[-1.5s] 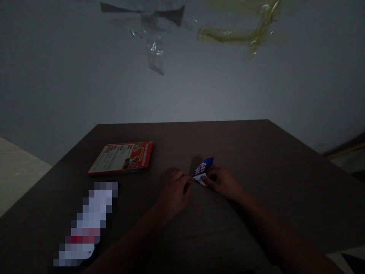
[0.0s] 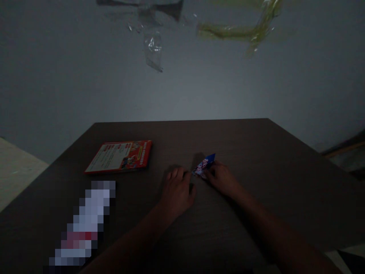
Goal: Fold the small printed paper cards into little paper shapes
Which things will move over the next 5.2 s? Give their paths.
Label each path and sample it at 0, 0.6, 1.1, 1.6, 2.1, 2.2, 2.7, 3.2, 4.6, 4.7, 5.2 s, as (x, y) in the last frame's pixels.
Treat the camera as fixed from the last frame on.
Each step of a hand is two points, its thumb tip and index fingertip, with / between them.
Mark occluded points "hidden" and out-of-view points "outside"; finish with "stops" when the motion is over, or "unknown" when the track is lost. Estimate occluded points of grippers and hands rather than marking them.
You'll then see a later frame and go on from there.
right hand: (205, 170)/(209, 178) (205, 170)/(209, 177) (205, 170)/(209, 178) (206, 170)/(209, 177) (206, 170)/(209, 177) (206, 170)/(209, 177) (206, 170)/(210, 177) (199, 178)/(196, 173) (208, 188)/(208, 187) (212, 190)/(209, 187) (219, 192)/(216, 194)

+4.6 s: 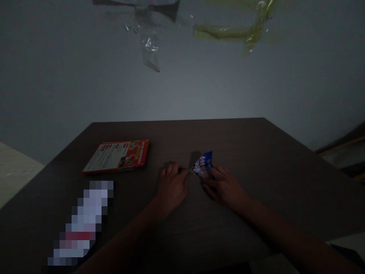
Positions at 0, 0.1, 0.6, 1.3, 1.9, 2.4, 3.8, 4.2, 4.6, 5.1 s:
folded blue and red printed paper card: (202, 166) (203, 167) (205, 168) (201, 180) (197, 191) stops
left hand: (184, 180)/(191, 172) (185, 180)/(191, 172) (184, 181)/(191, 172) (187, 176)/(188, 172) (191, 182)/(195, 178) (196, 206)/(198, 183) (193, 201)/(195, 186) (193, 201)/(195, 186) (194, 202)/(196, 191) (193, 191)/(193, 191)
right hand: (205, 186)/(205, 184) (209, 187)/(206, 185) (216, 189)/(213, 191) (198, 166)/(197, 164) (202, 179)/(199, 181) (204, 203)/(195, 188) (203, 204)/(197, 189) (203, 202)/(197, 189) (206, 201)/(200, 195) (203, 192)/(199, 193)

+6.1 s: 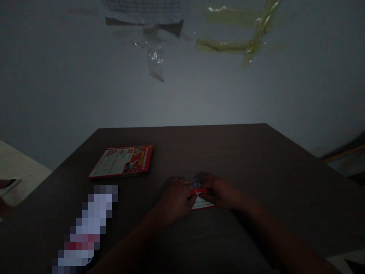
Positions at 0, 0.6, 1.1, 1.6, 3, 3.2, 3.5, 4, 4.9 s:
folded blue and red printed paper card: (200, 195) (199, 194) (198, 194) (198, 194) (198, 195) (198, 195) (198, 194) (200, 192) (194, 177)
left hand: (196, 196)/(195, 193) (196, 194)/(192, 193) (195, 193)/(189, 195) (191, 195)/(184, 195) (179, 196)/(172, 200) (178, 197)/(174, 199) (180, 193)/(178, 193) (195, 199)/(192, 185) (187, 180)/(188, 178)
right hand: (203, 196)/(200, 196) (202, 195)/(201, 194) (202, 193)/(203, 194) (203, 194)/(206, 194) (220, 192)/(222, 192) (219, 192)/(219, 188) (216, 191)/(214, 185) (211, 183)/(212, 183) (208, 174)/(205, 172)

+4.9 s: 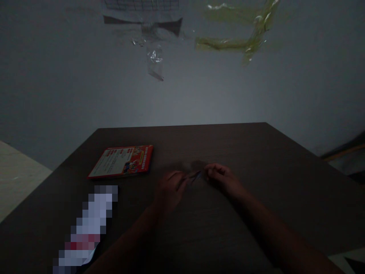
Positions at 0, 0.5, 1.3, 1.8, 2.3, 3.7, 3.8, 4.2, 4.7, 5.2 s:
folded blue and red printed paper card: (194, 177) (187, 175) (197, 184) (194, 179) (194, 181) (194, 182) (194, 182) (196, 179) (197, 182) (198, 182)
left hand: (187, 180)/(188, 178) (188, 176)/(188, 173) (192, 194)/(195, 190) (191, 188)/(192, 188) (191, 186)/(191, 186) (182, 187)/(175, 190) (181, 187)/(175, 190) (176, 187)/(170, 190) (188, 186)/(185, 181) (188, 187)/(186, 181)
right hand: (208, 174)/(205, 172) (203, 176)/(203, 178) (200, 185)/(196, 172) (203, 189)/(197, 187) (201, 186)/(199, 185) (208, 186)/(210, 182) (209, 186)/(211, 181) (216, 185)/(215, 181) (215, 186)/(215, 179) (220, 184)/(217, 178)

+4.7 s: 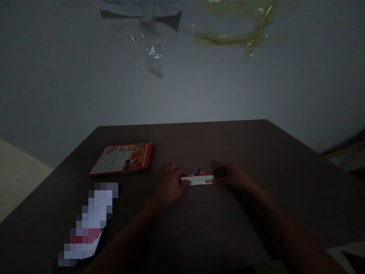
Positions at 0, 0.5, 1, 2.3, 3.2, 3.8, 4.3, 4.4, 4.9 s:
left hand: (188, 182)/(184, 177) (188, 183)/(186, 178) (188, 183)/(187, 180) (186, 184)/(189, 184) (184, 182)/(182, 174) (186, 176)/(183, 176) (189, 181)/(182, 175) (188, 179)/(181, 175) (181, 173)/(181, 173)
right hand: (215, 182)/(215, 175) (219, 180)/(216, 174) (206, 179)/(201, 166) (198, 188)/(192, 183) (197, 190)/(187, 183) (194, 185)/(187, 177) stops

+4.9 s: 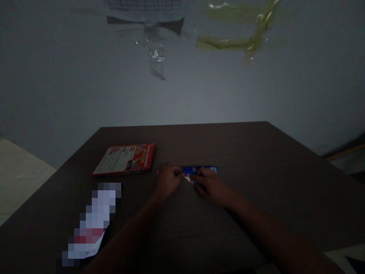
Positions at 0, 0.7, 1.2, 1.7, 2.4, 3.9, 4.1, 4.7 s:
left hand: (182, 174)/(182, 174) (181, 174)/(179, 172) (202, 193)/(201, 184) (199, 189)/(202, 185) (193, 188)/(196, 190) (191, 193)/(198, 193) (190, 193)/(197, 193) (190, 193)/(194, 190)
right hand: (196, 187)/(188, 177) (211, 172)/(209, 165) (206, 175)/(204, 171) (209, 181)/(203, 173) (202, 185)/(202, 186) (206, 183)/(205, 170) (207, 183)/(204, 170) (199, 186)/(200, 169)

